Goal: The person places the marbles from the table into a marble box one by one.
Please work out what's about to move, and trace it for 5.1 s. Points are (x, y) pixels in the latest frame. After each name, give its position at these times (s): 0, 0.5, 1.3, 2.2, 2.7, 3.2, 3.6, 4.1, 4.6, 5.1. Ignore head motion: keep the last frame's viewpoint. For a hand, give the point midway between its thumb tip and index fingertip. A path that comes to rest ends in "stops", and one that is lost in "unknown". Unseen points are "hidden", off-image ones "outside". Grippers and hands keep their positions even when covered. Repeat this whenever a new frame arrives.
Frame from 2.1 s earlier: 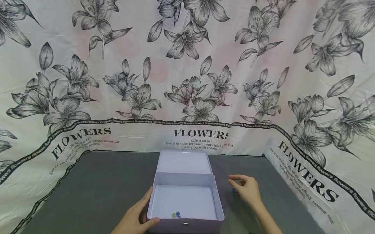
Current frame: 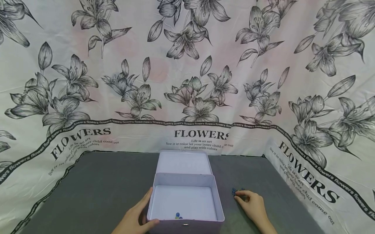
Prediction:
clear greyish glass marble: (236, 195) (234, 194) (226, 181) (208, 172) (197, 169) (187, 163) (180, 163) (176, 171) (176, 179) (172, 190)
right hand: (236, 194) (236, 192) (228, 181) (211, 172) (201, 169) (189, 163) (183, 163) (179, 171) (179, 179) (175, 190)

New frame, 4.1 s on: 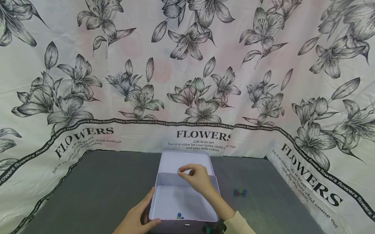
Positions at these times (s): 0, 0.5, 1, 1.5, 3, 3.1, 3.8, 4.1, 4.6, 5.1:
clear greyish glass marble: (179, 171) (178, 179) (175, 190) (175, 197) (185, 216) stops
right hand: (181, 171) (181, 179) (177, 190) (178, 196) (189, 184) (192, 184) (216, 178) (228, 177) (241, 185) (239, 191)

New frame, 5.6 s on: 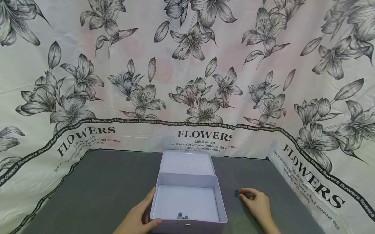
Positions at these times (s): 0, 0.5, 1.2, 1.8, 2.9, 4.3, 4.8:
reddish glass marble: (241, 194) (240, 193) (240, 193) (240, 190) (225, 177) (192, 160) (186, 160)
right hand: (242, 192) (241, 192) (241, 191) (241, 189) (226, 177) (195, 163) (190, 163)

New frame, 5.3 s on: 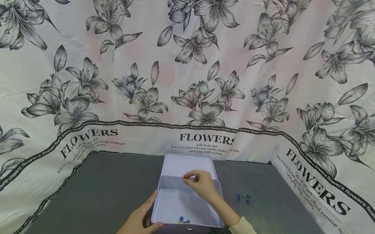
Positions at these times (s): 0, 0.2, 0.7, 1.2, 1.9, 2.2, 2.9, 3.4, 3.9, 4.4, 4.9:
reddish glass marble: (184, 178) (182, 184) (181, 195) (185, 218) stops
right hand: (186, 178) (184, 183) (184, 194) (184, 196) (187, 183) (190, 183) (208, 183) (226, 182) (243, 190) (250, 196) (250, 201)

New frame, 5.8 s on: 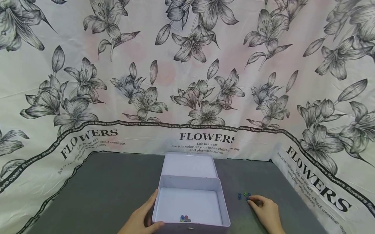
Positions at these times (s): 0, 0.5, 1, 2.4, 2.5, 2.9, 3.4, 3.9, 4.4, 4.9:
blue glass marble: (248, 199) (247, 198) (247, 198) (223, 179) (219, 177) (205, 175) (193, 173) (186, 172) (183, 183) (180, 196)
right hand: (250, 199) (249, 198) (250, 197) (226, 178) (222, 176) (208, 173) (197, 171) (190, 171) (186, 181) (184, 192)

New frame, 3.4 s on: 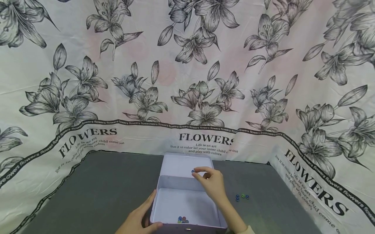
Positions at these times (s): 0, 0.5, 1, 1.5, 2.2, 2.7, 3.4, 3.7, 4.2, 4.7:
blue glass marble: (193, 172) (186, 171) (182, 181) (179, 194) (181, 196) (180, 213) stops
right hand: (195, 172) (188, 171) (184, 181) (182, 193) (183, 195) (185, 186) (200, 186) (209, 184) (230, 182) (242, 188)

